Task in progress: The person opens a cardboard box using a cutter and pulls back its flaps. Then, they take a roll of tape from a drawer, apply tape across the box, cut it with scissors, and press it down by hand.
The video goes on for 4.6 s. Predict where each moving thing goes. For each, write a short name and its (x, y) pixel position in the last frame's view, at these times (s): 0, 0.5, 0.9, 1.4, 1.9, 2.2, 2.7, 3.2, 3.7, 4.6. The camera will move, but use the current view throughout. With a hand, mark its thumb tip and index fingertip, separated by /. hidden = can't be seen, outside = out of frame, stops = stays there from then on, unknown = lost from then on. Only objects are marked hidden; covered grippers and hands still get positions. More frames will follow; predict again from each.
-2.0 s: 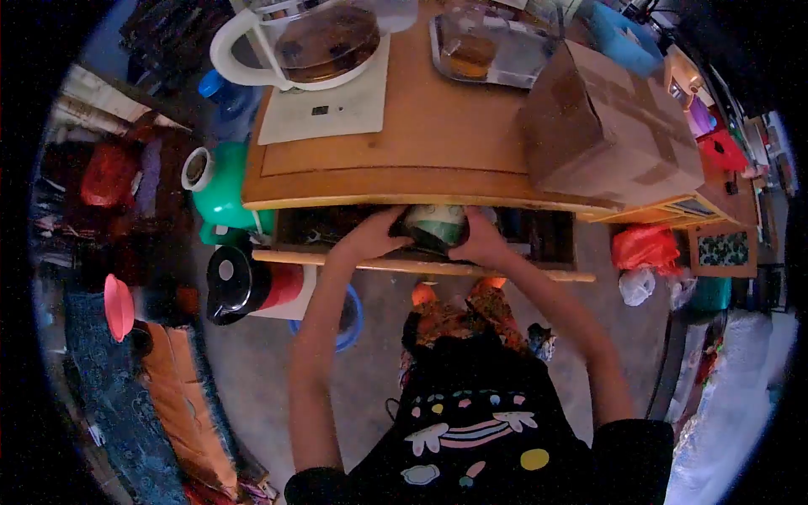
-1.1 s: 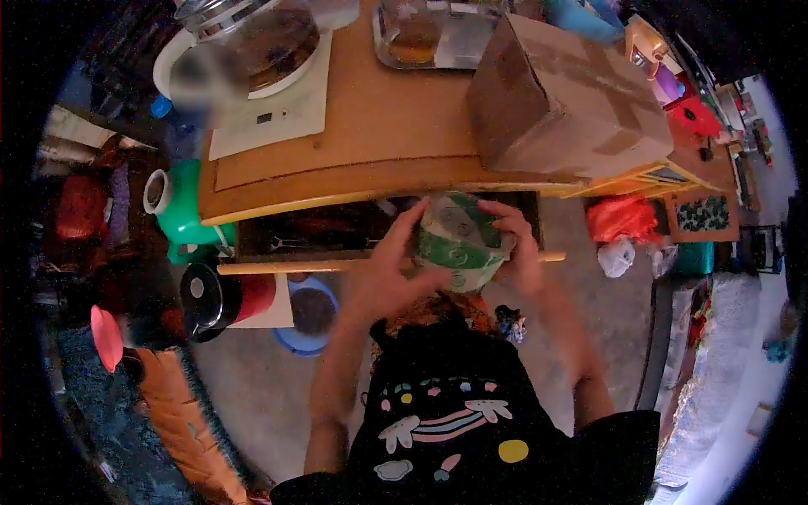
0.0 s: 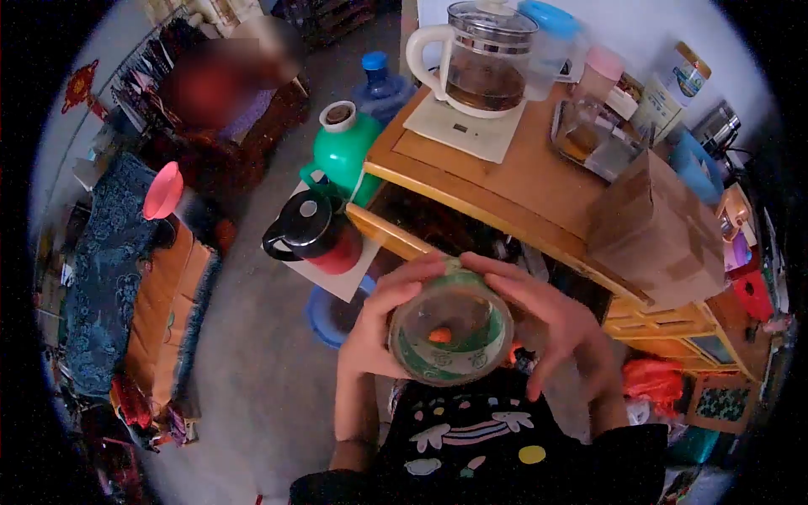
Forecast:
roll of clear tape with green and white core: (451, 327) (405, 320) (373, 322) (412, 303) (421, 312) (420, 318) (425, 302) (413, 279) (410, 256) (442, 285)
left hand: (448, 372)/(417, 286) (364, 268)/(393, 259) (361, 363)/(369, 252) (366, 351)/(389, 249) (404, 372)/(377, 258) (393, 372)/(375, 256) (404, 374)/(375, 248) (415, 344)/(348, 241) (408, 298)/(355, 237) (454, 359)/(388, 228)
right hand: (519, 388)/(488, 268) (436, 353)/(410, 272) (417, 368)/(392, 339) (456, 333)/(433, 244) (465, 308)/(412, 249) (461, 329)/(444, 270) (454, 338)/(459, 273) (433, 321)/(430, 242) (428, 298)/(443, 254) (480, 340)/(495, 283)

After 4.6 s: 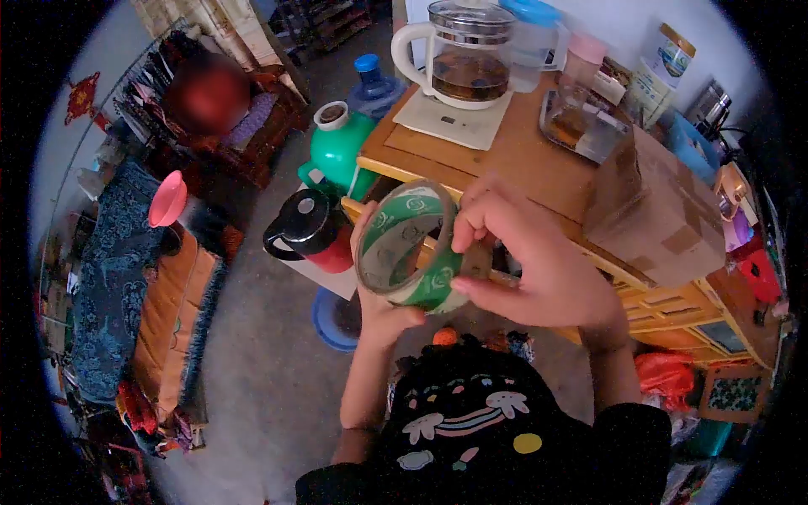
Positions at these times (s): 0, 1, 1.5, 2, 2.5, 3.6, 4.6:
roll of clear tape with green and white core: (417, 247) (439, 243) (416, 239) (406, 241) (401, 262) (430, 307) (448, 259)
left hand: (431, 323)/(370, 204) (431, 299)/(378, 210) (414, 296)/(361, 213) (414, 301)/(354, 211) (376, 251)/(354, 229) (394, 263)/(398, 240) (409, 283)/(387, 270)
right hand: (457, 303)/(464, 237) (481, 290)/(482, 200) (457, 279)/(456, 195) (426, 287)/(426, 196) (414, 306)/(409, 231) (462, 362)/(433, 237) (459, 326)/(439, 266)

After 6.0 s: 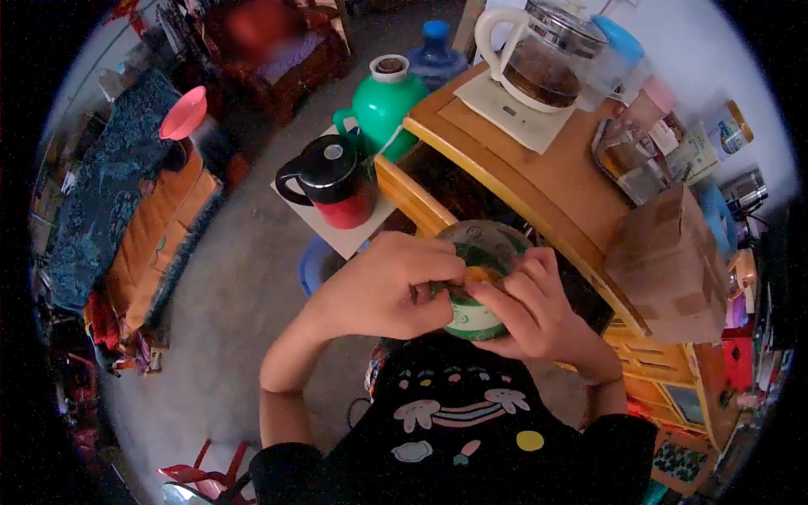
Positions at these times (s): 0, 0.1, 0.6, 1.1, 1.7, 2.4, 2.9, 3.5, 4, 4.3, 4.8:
roll of clear tape with green and white core: (484, 278) (482, 277) (483, 275) (477, 282) (494, 281) (515, 255) (545, 258) (565, 261) (547, 232) (553, 237) (572, 246)
left hand: (440, 295)/(452, 287) (435, 294)/(448, 286) (440, 298)/(449, 286) (434, 306)/(443, 303) (460, 305)/(477, 287) (455, 287)/(453, 273) (482, 286)/(479, 272) (510, 291)/(505, 264) (486, 262)/(481, 251) (499, 262)/(490, 250) (529, 275)/(515, 265)
right hand: (479, 333)/(470, 286) (477, 333)/(467, 287) (482, 332)/(468, 288) (483, 331)/(461, 298) (502, 342)/(483, 286) (498, 310)/(491, 282) (534, 310)/(514, 291) (556, 308)/(548, 281) (534, 285)/(518, 258) (549, 289)/(533, 261) (559, 302)/(567, 255)

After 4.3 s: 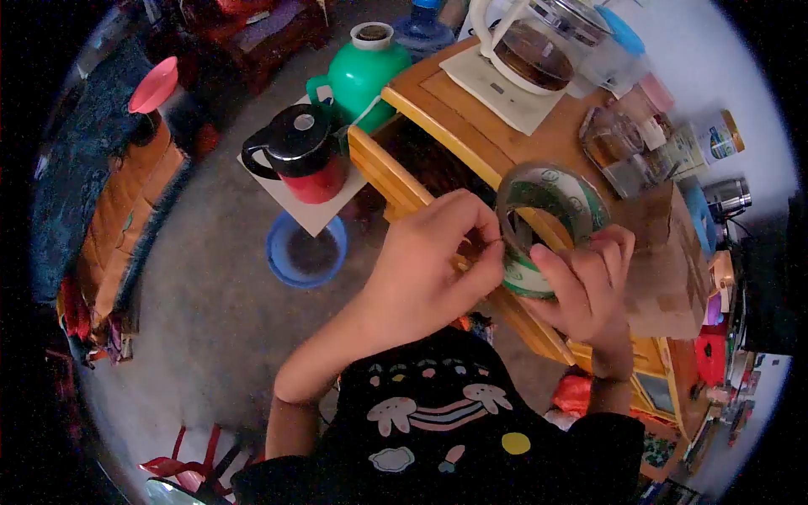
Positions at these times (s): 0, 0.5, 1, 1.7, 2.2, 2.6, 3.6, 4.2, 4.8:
roll of clear tape with green and white core: (550, 227) (570, 238) (566, 251) (552, 294) (608, 335) (627, 352) (708, 389) (726, 365) (721, 361)
left hand: (490, 252)/(481, 238) (524, 268)/(508, 255) (531, 268)/(499, 270) (473, 335)/(444, 339) (431, 347)/(409, 342) (466, 327)/(436, 306) (625, 314)/(606, 322) (630, 302)/(637, 296) (632, 308)/(640, 299)
right hand: (540, 281)/(526, 252) (548, 295)/(566, 248) (547, 306)/(568, 258) (550, 357)/(588, 299) (613, 403)/(653, 314) (633, 419)/(679, 339) (719, 420)/(716, 394) (734, 394)/(733, 371) (733, 393)/(735, 364)

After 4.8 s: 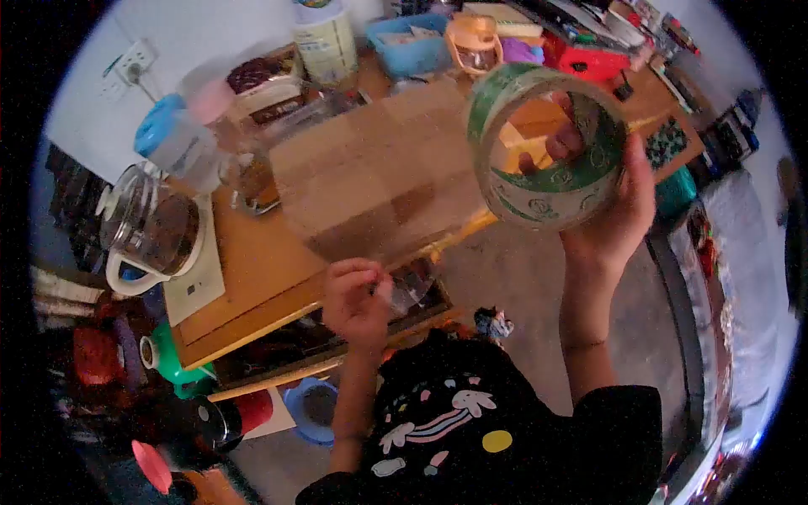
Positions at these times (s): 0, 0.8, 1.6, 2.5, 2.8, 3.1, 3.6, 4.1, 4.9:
roll of clear tape with green and white core: (547, 148) (461, 123) (366, 65) (428, 110) (451, 117) (503, 110) (533, 128) (519, 93) (498, 109)
left hand: (386, 280)/(372, 275) (289, 239)/(289, 226) (251, 200)/(257, 207) (243, 207)/(250, 213) (241, 210)/(252, 214) (208, 194)/(218, 198) (204, 189)/(212, 197) (259, 184)/(267, 192) (267, 207)/(275, 208)
right hand: (630, 140)/(577, 107) (519, 120)/(501, 67) (426, 34)/(397, 13) (478, 116)/(364, 68) (511, 128)/(392, 72) (537, 121)/(438, 54) (533, 103)/(463, 54) (495, 81)/(436, 44) (473, 102)/(404, 102)

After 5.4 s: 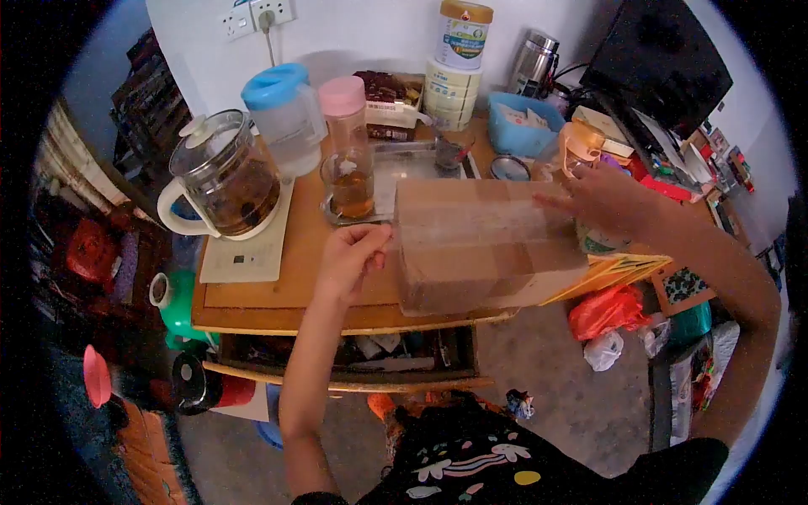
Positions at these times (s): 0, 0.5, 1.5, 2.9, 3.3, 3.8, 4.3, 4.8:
left hand: (385, 227)/(389, 236) (387, 225)/(388, 237) (392, 241)/(393, 266) (569, 263)/(559, 206) (575, 256)/(566, 201) (574, 259)/(565, 202) (564, 262)/(549, 200) (470, 272)/(421, 211)
right hand: (584, 210)/(542, 196) (585, 208)/(537, 192) (588, 215)/(544, 195) (598, 233)/(554, 183) (618, 245)/(579, 177) (608, 251)/(620, 185) (622, 236)/(617, 174) (620, 240)/(618, 171)

